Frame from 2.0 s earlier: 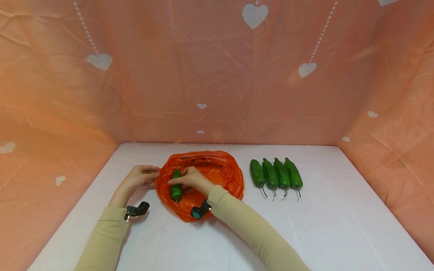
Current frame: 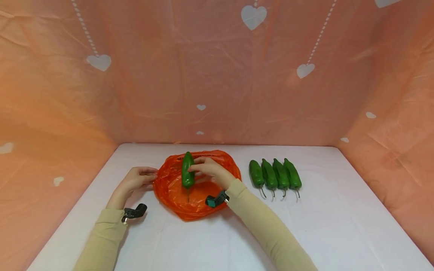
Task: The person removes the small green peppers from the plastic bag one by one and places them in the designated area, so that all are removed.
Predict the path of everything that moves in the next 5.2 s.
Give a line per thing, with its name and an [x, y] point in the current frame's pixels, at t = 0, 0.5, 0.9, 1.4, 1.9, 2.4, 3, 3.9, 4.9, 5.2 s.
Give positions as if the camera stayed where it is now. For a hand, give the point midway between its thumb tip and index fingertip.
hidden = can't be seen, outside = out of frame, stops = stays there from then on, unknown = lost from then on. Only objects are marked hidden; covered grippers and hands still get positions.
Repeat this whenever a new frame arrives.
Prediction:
small green pepper: [188, 171] [195, 163] [201, 157] [211, 150] [227, 146] [245, 143] [272, 149] [302, 162] [307, 175] [307, 177]
right hand: [186, 166] [192, 159] [199, 152] [209, 146] [225, 141] [243, 139] [270, 145] [300, 157] [305, 170] [303, 171]

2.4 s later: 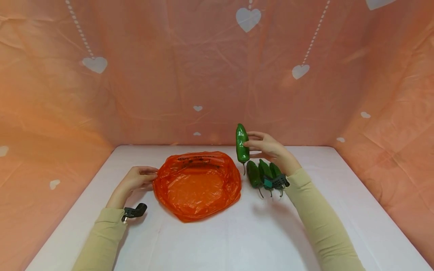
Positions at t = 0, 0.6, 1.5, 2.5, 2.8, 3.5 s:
small green pepper: [242, 144] [269, 149] [299, 161] [304, 175] stops
right hand: [240, 139] [267, 145] [296, 156] [301, 169] stops

